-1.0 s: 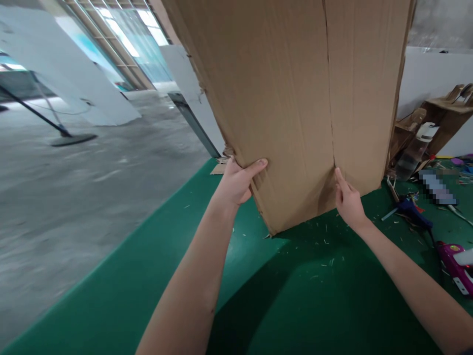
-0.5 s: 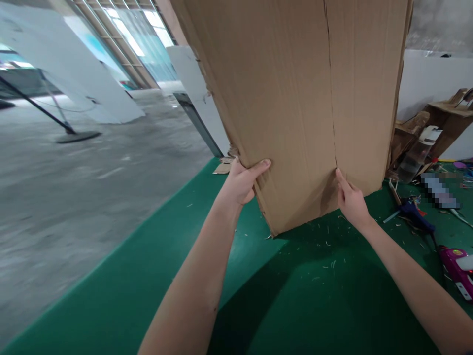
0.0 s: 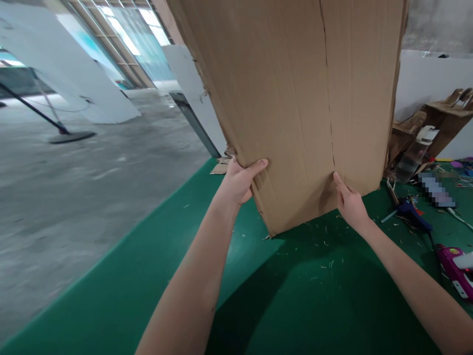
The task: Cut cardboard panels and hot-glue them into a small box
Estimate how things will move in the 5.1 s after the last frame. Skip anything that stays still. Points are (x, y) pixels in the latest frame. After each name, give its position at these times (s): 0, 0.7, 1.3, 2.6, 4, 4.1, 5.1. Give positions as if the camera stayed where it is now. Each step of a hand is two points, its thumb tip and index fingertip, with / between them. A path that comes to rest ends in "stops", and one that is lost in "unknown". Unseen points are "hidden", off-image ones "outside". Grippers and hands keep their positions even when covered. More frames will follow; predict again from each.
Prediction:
wide cardboard panel with oval logo: (270, 99) (272, 98) (273, 103) (274, 103) (276, 105) (276, 108) (275, 103)
long narrow cardboard panel: (362, 94) (365, 95) (367, 100) (372, 95) (371, 99) (371, 102) (367, 97)
utility knife: (335, 174) (337, 181) (339, 183) (340, 195) (340, 206) (340, 206) (344, 214)
right hand: (340, 193)/(335, 174) (341, 196)/(339, 179) (337, 192)/(339, 197) (339, 203)/(341, 208) (344, 210)/(346, 217) (344, 211)/(346, 218) (346, 216)/(349, 222)

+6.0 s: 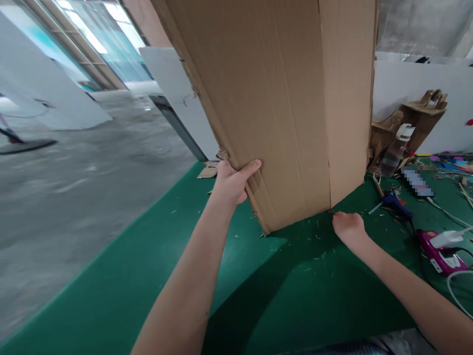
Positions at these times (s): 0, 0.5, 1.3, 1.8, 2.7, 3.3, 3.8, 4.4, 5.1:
wide cardboard panel with oval logo: (264, 101) (262, 102) (261, 100) (258, 91) (262, 92) (246, 91) (267, 114) (284, 111) (287, 113)
long narrow cardboard panel: (349, 99) (347, 101) (338, 111) (335, 91) (334, 83) (365, 81) (361, 86) (345, 206) (346, 203)
utility knife: (333, 213) (334, 213) (356, 184) (348, 184) (363, 192) (382, 189) (398, 191) (364, 199) (377, 138)
left hand: (262, 161)/(253, 147) (263, 162)/(253, 147) (261, 162)/(253, 147) (260, 162)/(250, 148) (243, 152)/(235, 146) (221, 148)/(208, 141) (239, 151)/(242, 150) (249, 150)/(249, 146) (250, 154)/(245, 149)
right hand: (343, 223)/(340, 226) (347, 224)/(343, 226) (343, 196)/(352, 194) (343, 187)/(345, 175) (355, 187)/(353, 173) (365, 186)/(365, 177) (365, 190)/(369, 180) (341, 209)/(337, 195) (345, 152)/(349, 129)

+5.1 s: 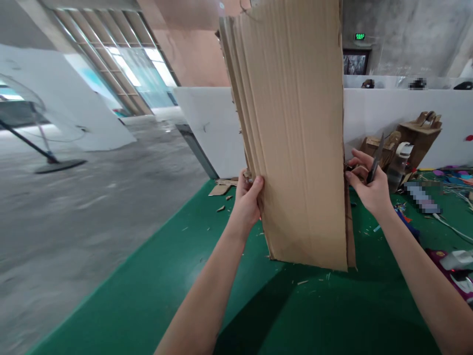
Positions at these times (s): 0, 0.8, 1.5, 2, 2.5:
wide cardboard panel with oval logo: (294, 140) (308, 139) (310, 153) (312, 151) (328, 173)
long narrow cardboard panel: (350, 222) (355, 231) (252, 92) (250, 92) (270, 113)
utility knife: (375, 161) (410, 157) (381, 168) (374, 165) (385, 159)
left hand: (262, 177)/(257, 172) (271, 180)/(263, 173) (272, 178)/(266, 175) (264, 174)/(266, 178) (249, 167)/(255, 177)
right hand: (347, 174)/(349, 153) (373, 159)/(371, 162) (354, 169)/(356, 169) (358, 165)/(354, 162) (356, 172)/(364, 158)

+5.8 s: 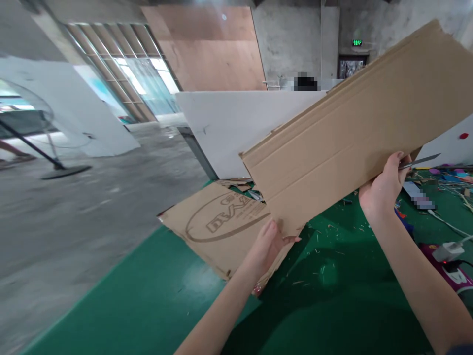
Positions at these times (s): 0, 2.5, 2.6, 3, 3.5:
long narrow cardboard panel: (358, 133) (277, 209) (278, 211) (293, 212) (293, 212)
utility knife: (418, 163) (367, 158) (365, 159) (357, 171) (365, 171)
right hand: (399, 151)/(403, 143) (354, 166)/(360, 145) (353, 168)/(358, 146) (347, 174)/(349, 169) (352, 169)/(351, 170)

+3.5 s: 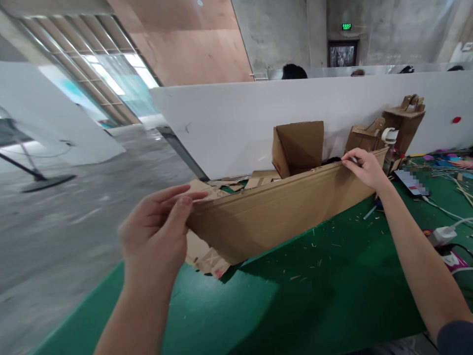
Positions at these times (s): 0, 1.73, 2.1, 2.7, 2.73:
utility knife: (356, 162) (357, 158) (356, 158) (315, 171) (313, 174)
right hand: (343, 161)/(342, 162) (346, 154)/(347, 155) (345, 154)/(344, 156) (318, 170)/(310, 167) (316, 173)/(308, 169)

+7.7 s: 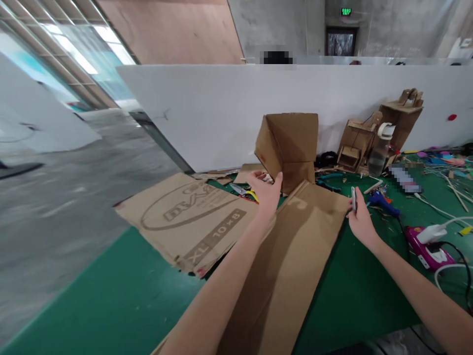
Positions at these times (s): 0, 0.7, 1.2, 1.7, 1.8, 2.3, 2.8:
partly built cardboard box: (291, 152) (292, 150) (280, 134) (290, 161) (292, 167) (305, 175) (296, 174)
small cardboard piece: hidden hidden (285, 179) (349, 192) (351, 204) (355, 203) (362, 197)
right hand: (350, 211)/(354, 188) (330, 179)/(330, 171) (285, 169)/(299, 163) (345, 179)/(344, 175) (349, 187)/(347, 185) (348, 191)/(346, 183) (328, 195)/(328, 194)

